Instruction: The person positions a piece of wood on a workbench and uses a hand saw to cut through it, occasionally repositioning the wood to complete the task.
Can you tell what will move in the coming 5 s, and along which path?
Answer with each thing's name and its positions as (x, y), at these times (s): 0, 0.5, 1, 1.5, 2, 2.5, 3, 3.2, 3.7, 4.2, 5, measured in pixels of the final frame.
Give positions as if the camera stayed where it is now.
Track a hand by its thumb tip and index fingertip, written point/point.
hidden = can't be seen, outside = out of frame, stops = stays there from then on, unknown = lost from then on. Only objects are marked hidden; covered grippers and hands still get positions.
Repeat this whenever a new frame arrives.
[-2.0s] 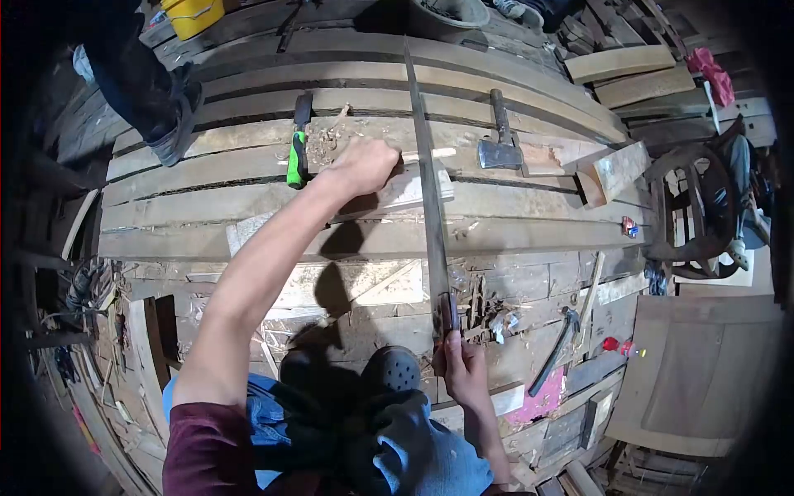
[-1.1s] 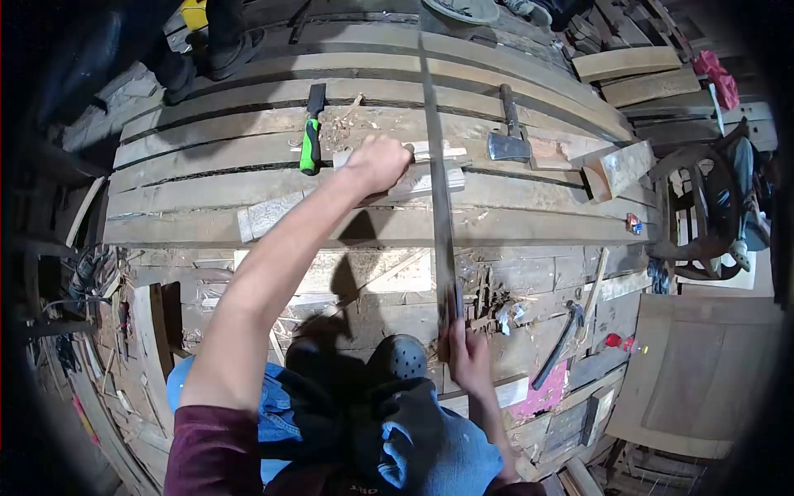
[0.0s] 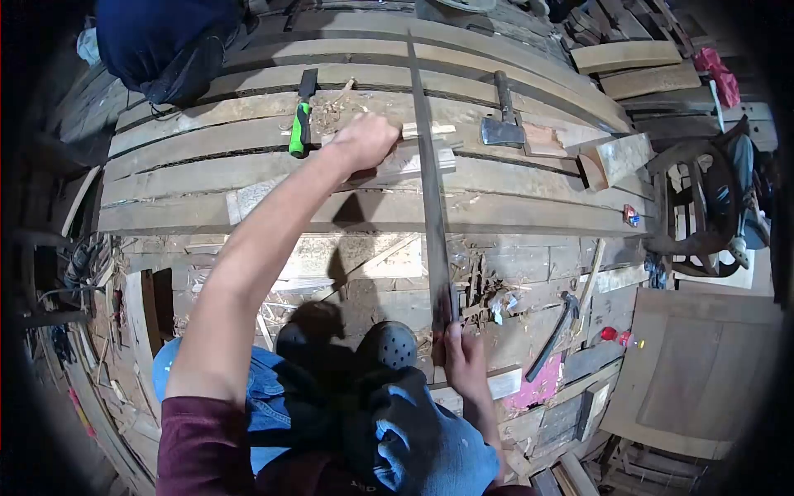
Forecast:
hand saw with red-brown handle: (434, 213) (434, 205) (427, 163) (430, 179) (425, 169) (429, 168) (424, 157) (426, 160) (436, 186) (439, 210) (437, 193)
right hand: (452, 326)/(439, 355) (451, 310)/(435, 345) (438, 269)/(426, 305) (438, 285)/(427, 321) (428, 265)/(418, 301) (440, 254)/(427, 297) (431, 255)/(417, 296) (436, 254)/(425, 294) (438, 350)/(445, 297) (435, 338)/(442, 344) (435, 301)/(447, 324)

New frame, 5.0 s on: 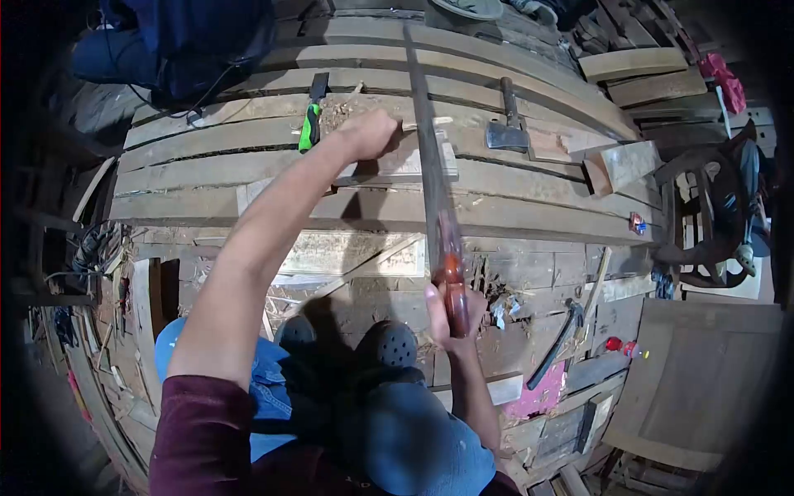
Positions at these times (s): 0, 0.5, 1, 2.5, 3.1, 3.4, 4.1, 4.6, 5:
hand saw with red-brown handle: (434, 186) (432, 191) (433, 175) (435, 181) (435, 183) (439, 192) (433, 197) (443, 205) (435, 205)
right hand: (430, 291)/(442, 316) (423, 310)/(435, 330) (426, 289)/(433, 306) (430, 293)/(433, 305) (421, 292)/(431, 315) (440, 307)/(452, 328) (423, 309)/(435, 331) (436, 316)/(446, 334) (421, 317)/(436, 342)

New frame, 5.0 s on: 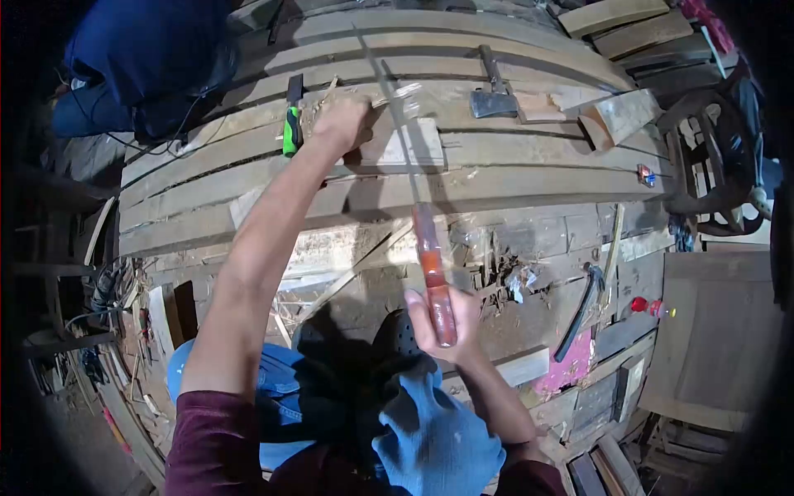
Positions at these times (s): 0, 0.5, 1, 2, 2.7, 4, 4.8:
hand saw with red-brown handle: (413, 184) (409, 183) (415, 180) (427, 203) (419, 214) (417, 202) (407, 188)
short brown wooden board: (368, 115) (369, 120) (372, 122) (367, 126) (370, 143) stops
left hand: (366, 132)/(362, 112) (361, 138)/(356, 123) (362, 138)/(360, 122) (354, 125)/(354, 114) (375, 176)/(357, 119) (382, 169)/(358, 119) (376, 172)/(359, 120)
right hand: (416, 303)/(435, 327) (413, 299)/(429, 319) (425, 300)/(431, 297) (455, 330)/(465, 335) (465, 313)/(451, 337) (450, 318)/(444, 346) (434, 293)/(430, 321)

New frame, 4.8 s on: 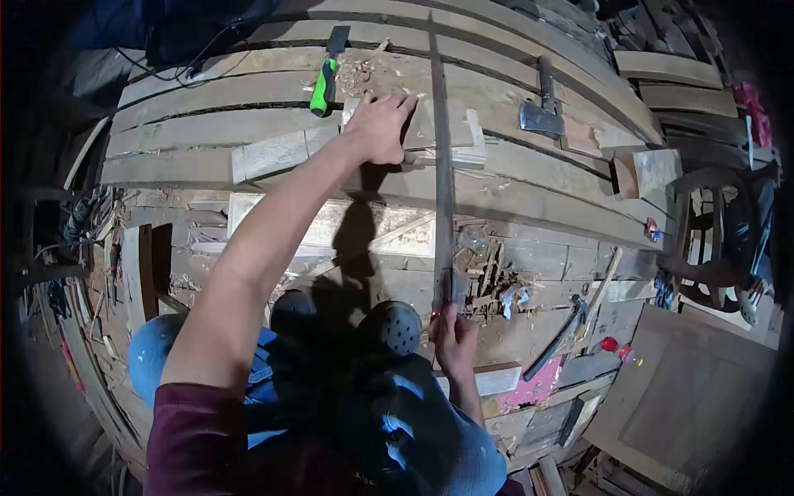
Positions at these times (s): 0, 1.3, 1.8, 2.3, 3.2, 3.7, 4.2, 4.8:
hand saw with red-brown handle: (444, 186) (444, 155) (444, 182) (445, 166) (440, 160) (442, 148) (440, 173) (447, 188)
right hand: (447, 305)/(434, 330) (464, 253)/(445, 291) (456, 298)/(436, 329) (461, 274)/(442, 308) (447, 267)/(430, 303) (462, 249)/(440, 289) (439, 283)/(423, 310) (442, 310)/(430, 334)

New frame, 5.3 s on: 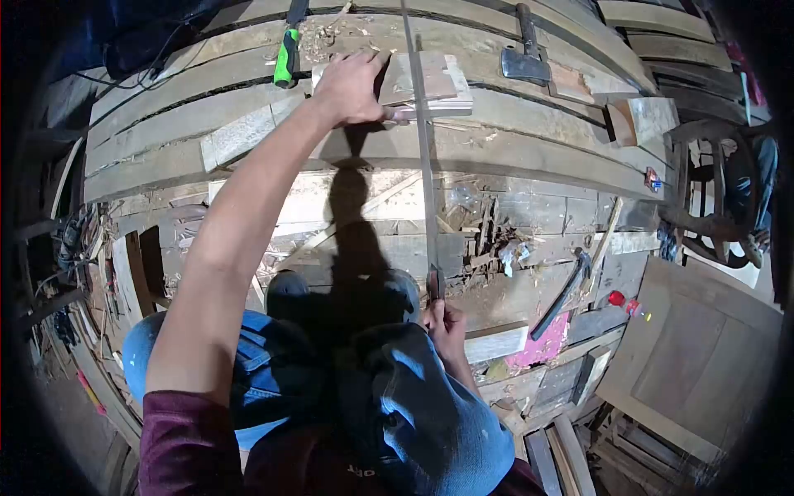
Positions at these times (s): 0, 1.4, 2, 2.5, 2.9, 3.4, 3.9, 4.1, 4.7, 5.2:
hand saw with red-brown handle: (426, 161) (468, 211) (474, 130) (481, 126) (493, 132) stops
short brown wooden board: (391, 82) outside outside (159, 20) (280, 201) (338, 181) (368, 161) (365, 176) (356, 182) (348, 189)
left hand: (394, 114)/(381, 51) (384, 38)/outside unknown
right hand: (435, 300)/(427, 320) (453, 353)/(453, 360) (412, 249)/(428, 242) (425, 222)/(436, 212) unknown

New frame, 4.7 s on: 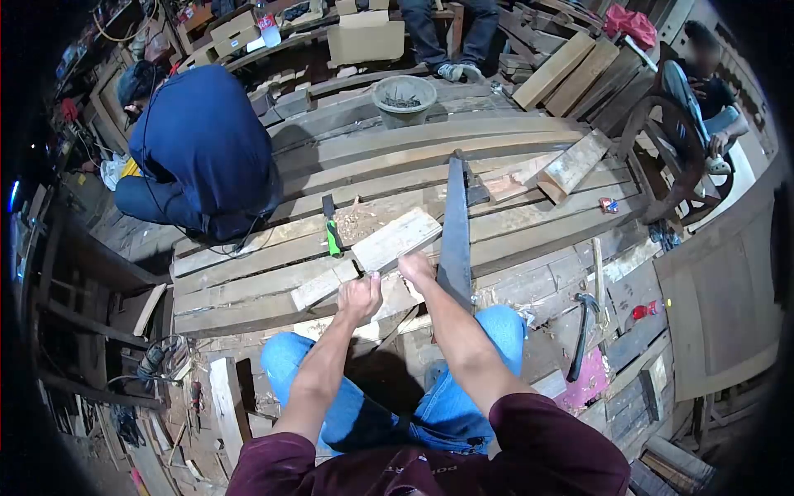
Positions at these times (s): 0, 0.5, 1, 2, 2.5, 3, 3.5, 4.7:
short brown wooden board: (391, 295) (387, 299) (382, 304) (377, 296) (370, 292) (352, 279) (357, 280) (382, 273)
small splintered wood offcut: hidden hidden hidden hidden (382, 265) (447, 213) (453, 211) hidden
left hand: (377, 276)/(370, 289) (375, 280)/(367, 293) (368, 285)/(362, 294) (363, 272)/(359, 291) (350, 265)/(354, 282) (329, 262)/(343, 275) (336, 258)/(351, 261) (376, 281)/(375, 273)
right hand: (403, 259)/(409, 261) (401, 264)/(406, 266) (388, 271)/(388, 276) (385, 246)/(397, 255) (375, 221)/(375, 254) (482, 194)/(452, 208) (473, 197)/(460, 199) (458, 328)/(470, 320)

